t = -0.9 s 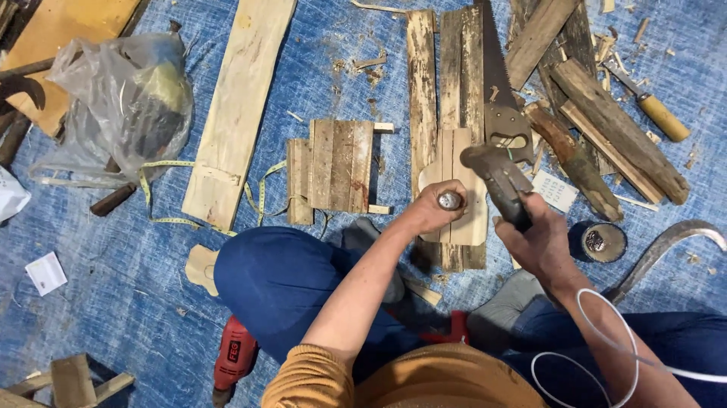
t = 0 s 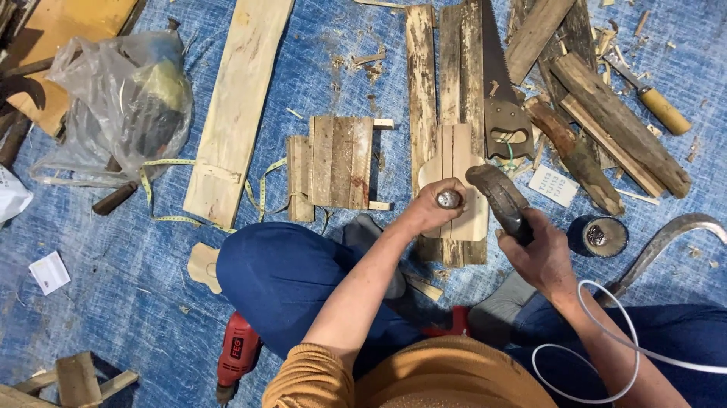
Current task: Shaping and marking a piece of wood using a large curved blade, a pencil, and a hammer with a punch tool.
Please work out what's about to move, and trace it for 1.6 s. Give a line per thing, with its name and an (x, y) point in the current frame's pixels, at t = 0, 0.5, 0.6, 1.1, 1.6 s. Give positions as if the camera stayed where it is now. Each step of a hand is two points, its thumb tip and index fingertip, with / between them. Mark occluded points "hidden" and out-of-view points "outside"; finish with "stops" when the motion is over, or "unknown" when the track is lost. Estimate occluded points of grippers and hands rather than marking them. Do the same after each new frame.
dark hammer: (500, 201) (493, 210) (511, 228) (464, 221) (469, 228)
right hand: (497, 232)/(511, 216) (490, 252)/(501, 215) (512, 274)/(511, 243) (470, 253)/(479, 216) (477, 271)/(489, 250)

